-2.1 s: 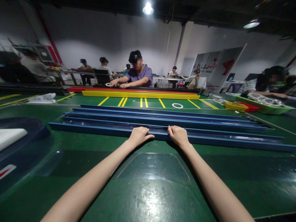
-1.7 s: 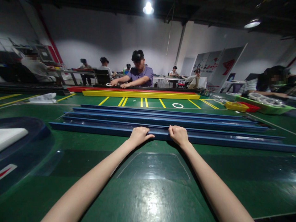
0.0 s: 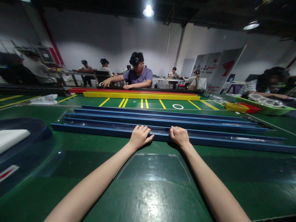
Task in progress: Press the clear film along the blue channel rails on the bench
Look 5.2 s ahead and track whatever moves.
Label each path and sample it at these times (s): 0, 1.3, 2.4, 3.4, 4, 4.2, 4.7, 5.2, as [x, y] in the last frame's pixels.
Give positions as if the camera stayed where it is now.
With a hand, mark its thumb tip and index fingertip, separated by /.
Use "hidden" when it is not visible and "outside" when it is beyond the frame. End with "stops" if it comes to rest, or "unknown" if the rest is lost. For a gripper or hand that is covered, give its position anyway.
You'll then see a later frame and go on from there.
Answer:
blue channel rail: [165, 134] [179, 136] [179, 136] [180, 135] [180, 136] [182, 136] [194, 138] [195, 137]
right hand: [172, 128]/[173, 133] [185, 129]/[187, 135] [172, 128]/[174, 134] [165, 128]/[168, 133] [167, 128]/[168, 133] [169, 128]/[171, 134] [182, 129]/[183, 135] [183, 129]/[185, 135]

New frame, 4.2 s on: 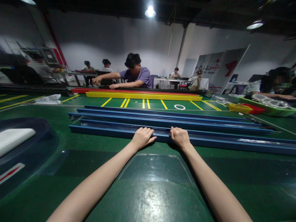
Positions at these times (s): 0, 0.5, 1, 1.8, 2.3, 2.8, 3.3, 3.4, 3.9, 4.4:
blue channel rail: [185, 137] [197, 138] stops
right hand: [171, 128]/[173, 134] [184, 129]/[185, 135] [185, 130]/[187, 135] [182, 131]/[184, 138] [182, 131]/[184, 137] [181, 131]/[184, 137] [174, 128]/[176, 134] [170, 128]/[172, 134] [164, 129]/[167, 134] [167, 129]/[168, 133]

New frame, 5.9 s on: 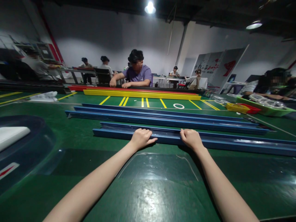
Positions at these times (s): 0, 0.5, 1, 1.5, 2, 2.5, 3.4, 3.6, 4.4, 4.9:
blue channel rail: [213, 141] [213, 140] [213, 141] [213, 141] [215, 141] [216, 143] [208, 142] [206, 142] [201, 143] [200, 143]
left hand: [157, 139]/[149, 137] [157, 138]/[148, 138] [157, 138]/[148, 138] [158, 138]/[148, 138] [157, 138]/[148, 138] [152, 140]/[147, 136] [146, 142]/[143, 138] [148, 139]/[143, 140] [132, 133]/[130, 137] [132, 135]/[129, 137]
right hand: [181, 130]/[183, 138] [180, 131]/[182, 138] [180, 130]/[182, 138] [180, 130]/[183, 138] [178, 130]/[180, 138] [158, 135]/[164, 139] [154, 141]/[155, 141] [154, 142]/[155, 141] [138, 140]/[143, 140] [139, 141]/[143, 143]

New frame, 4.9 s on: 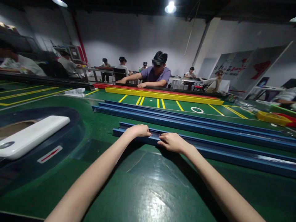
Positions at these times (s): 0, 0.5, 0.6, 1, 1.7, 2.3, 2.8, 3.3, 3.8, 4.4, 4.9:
blue channel rail: [230, 155] [226, 154] [225, 154] [222, 152] [219, 153] [219, 153] [223, 153] [232, 154] [228, 153] [196, 140] [183, 137]
left hand: [151, 135]/[147, 137] [134, 131]/[134, 133] [131, 130]/[131, 133] [129, 130]/[129, 133] [128, 129]/[128, 132] [122, 126]/[122, 131] [133, 120]/[131, 123] [168, 147]/[168, 129] [164, 146]/[166, 131] [134, 132]/[139, 120] [163, 135]/[162, 124]
right hand: [158, 143]/[161, 144] [151, 141]/[157, 142] [148, 140]/[154, 142] [147, 140]/[152, 141] [147, 140]/[150, 141] [147, 140]/[150, 140] [150, 138]/[154, 140] [181, 142]/[181, 136] [178, 147]/[178, 135] [188, 141]/[188, 131] [179, 138]/[181, 129]

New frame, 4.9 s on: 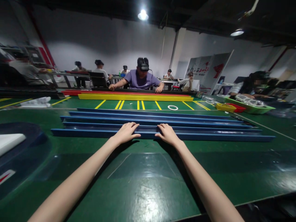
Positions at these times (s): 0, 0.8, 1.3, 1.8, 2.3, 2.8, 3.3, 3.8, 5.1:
blue channel rail: [160, 134] [153, 132] [154, 130] [154, 125] [156, 124] stops
blue channel rail: [158, 116] [158, 116] [158, 116] [158, 116] [158, 116] [158, 116] [158, 116] [157, 114] [156, 107]
left hand: [140, 135]/[140, 125] [137, 132]/[137, 121] [136, 123]/[136, 119] [135, 121]/[136, 118] [134, 120]/[137, 118] [132, 120]/[135, 117] [139, 111]/[140, 109] [146, 112]/[144, 109] [146, 104]/[143, 100]
right hand: [156, 134]/[157, 126] [156, 132]/[160, 122] [156, 130]/[159, 122] [156, 127]/[158, 120] [155, 126]/[157, 119] [153, 125]/[156, 118] [156, 112]/[156, 109] [154, 112]/[156, 110] [156, 105]/[156, 102]

